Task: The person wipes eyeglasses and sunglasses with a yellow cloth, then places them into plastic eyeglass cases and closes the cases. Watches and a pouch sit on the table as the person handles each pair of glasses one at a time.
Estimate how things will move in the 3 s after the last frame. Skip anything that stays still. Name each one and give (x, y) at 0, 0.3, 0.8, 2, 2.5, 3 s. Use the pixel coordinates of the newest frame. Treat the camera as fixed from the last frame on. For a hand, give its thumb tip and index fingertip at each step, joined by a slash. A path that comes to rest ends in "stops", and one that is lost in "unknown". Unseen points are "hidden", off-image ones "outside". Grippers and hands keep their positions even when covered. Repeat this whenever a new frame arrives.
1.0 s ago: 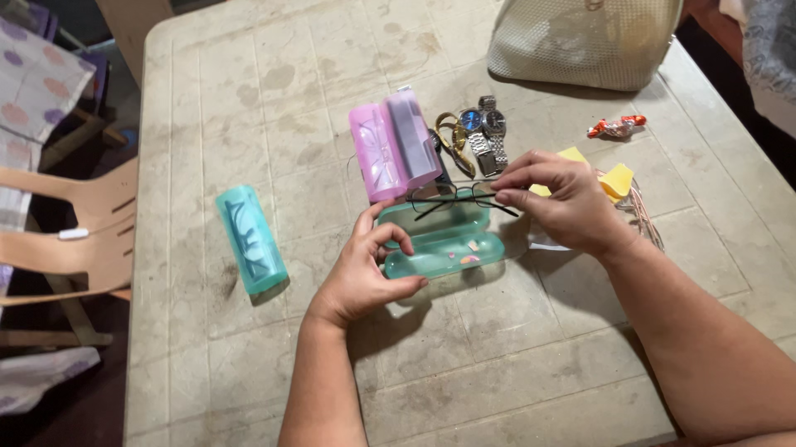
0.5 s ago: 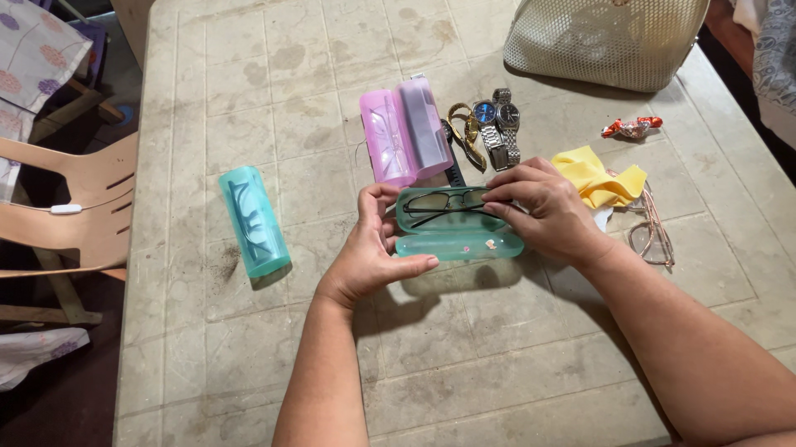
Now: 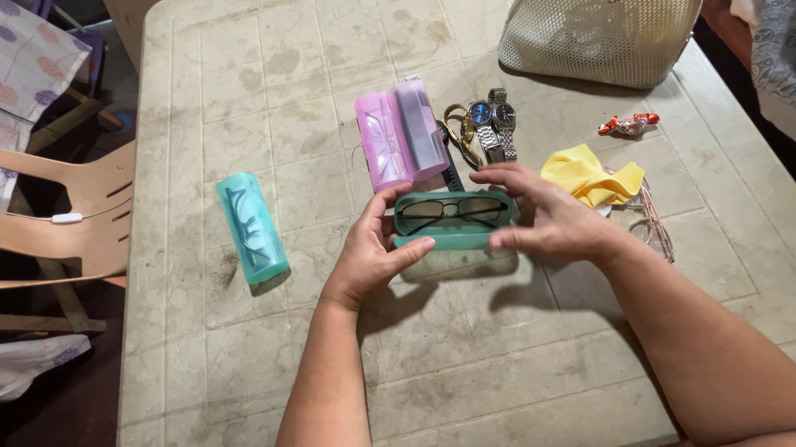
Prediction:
green translucent eyeglass case: (454, 222) (454, 219) (457, 218) (454, 223) (342, 149) (357, 152)
yellow cloth: (590, 176) (590, 176) (590, 176) (516, 167) (508, 177) (509, 175)
left hand: (431, 245)/(411, 189) (434, 228)/(419, 195) (439, 225)/(421, 194) (436, 196)/(443, 178) (333, 125)/(310, 123) (303, 170)/(226, 155)
right hand: (491, 245)/(472, 179) (484, 236)/(477, 192) (491, 235)/(484, 196) (519, 164)/(530, 172) (505, 174)/(523, 177) (506, 174)/(526, 178)

